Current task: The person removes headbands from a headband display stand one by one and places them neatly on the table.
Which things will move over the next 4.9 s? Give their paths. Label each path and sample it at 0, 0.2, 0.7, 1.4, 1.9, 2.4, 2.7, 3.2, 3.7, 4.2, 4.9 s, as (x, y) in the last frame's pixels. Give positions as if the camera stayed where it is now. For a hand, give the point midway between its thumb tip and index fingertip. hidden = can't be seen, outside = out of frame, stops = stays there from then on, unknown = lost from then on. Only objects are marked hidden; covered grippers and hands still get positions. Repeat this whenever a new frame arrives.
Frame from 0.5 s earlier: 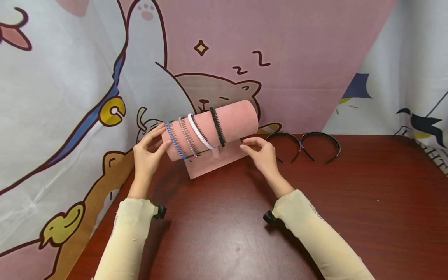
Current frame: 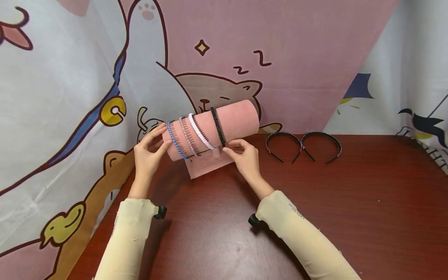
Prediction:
black toothed headband: (218, 124) (218, 124) (226, 119) (233, 116) (237, 111) (247, 104) (255, 101) (265, 100) (274, 104) (282, 110) (303, 119)
right hand: (231, 146) (228, 146) (234, 142) (247, 137) (254, 133) (265, 127) (270, 125) (279, 125) (292, 128) (305, 131) (331, 135)

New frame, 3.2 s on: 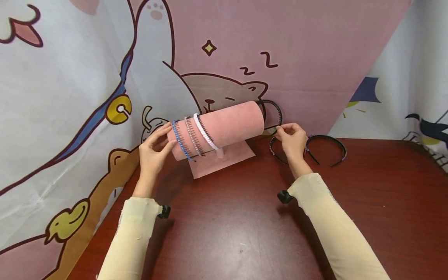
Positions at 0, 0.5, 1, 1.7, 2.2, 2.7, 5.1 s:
black toothed headband: (270, 102) (279, 106) (287, 112) (309, 122) (326, 125) (343, 125) (379, 140)
right hand: (284, 127) (297, 130) (310, 134) (336, 138) (354, 139) (373, 141) (406, 162)

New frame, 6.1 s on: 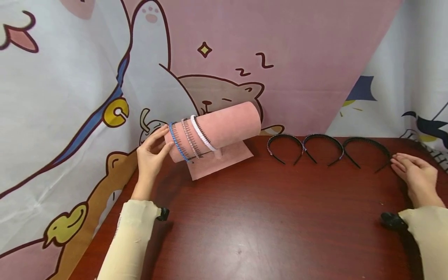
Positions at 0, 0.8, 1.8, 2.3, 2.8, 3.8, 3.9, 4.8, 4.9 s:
right hand: (404, 154) (382, 138) (358, 136) (338, 136) (308, 136) (259, 138) (255, 140) (220, 147) (218, 148)

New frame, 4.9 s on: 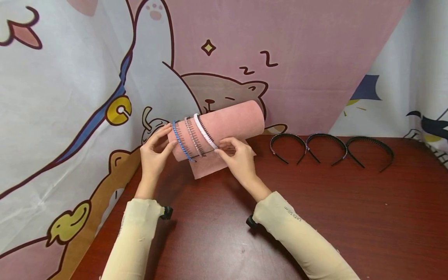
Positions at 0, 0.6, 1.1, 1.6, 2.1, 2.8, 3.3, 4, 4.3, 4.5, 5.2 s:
pale pink headband: (203, 133) (202, 132) (205, 130) (213, 127) (228, 118) (240, 110) (248, 106) (254, 105) (254, 104) (258, 104) (271, 103)
right hand: (222, 147) (218, 147) (220, 148) (226, 146) (242, 138) (256, 130) (264, 127) (269, 126) (271, 125) (274, 124) (286, 125)

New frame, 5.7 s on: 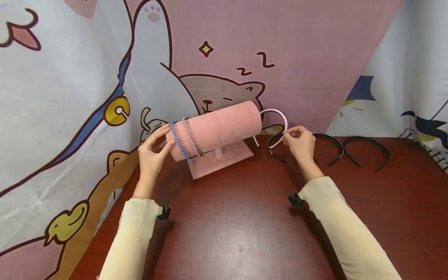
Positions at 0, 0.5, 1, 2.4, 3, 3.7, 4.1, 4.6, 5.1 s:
pale pink headband: (274, 110) (278, 118) (281, 124) (286, 147) (290, 154) (292, 160) stops
right hand: (291, 132) (297, 139) (303, 146) (314, 167) (316, 173) (318, 179) stops

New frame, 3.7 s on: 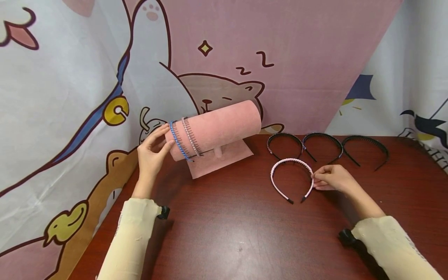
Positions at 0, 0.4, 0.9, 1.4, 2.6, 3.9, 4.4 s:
right hand: (318, 178) (318, 180) (318, 180) (319, 179) (309, 170) (262, 163) (248, 162)

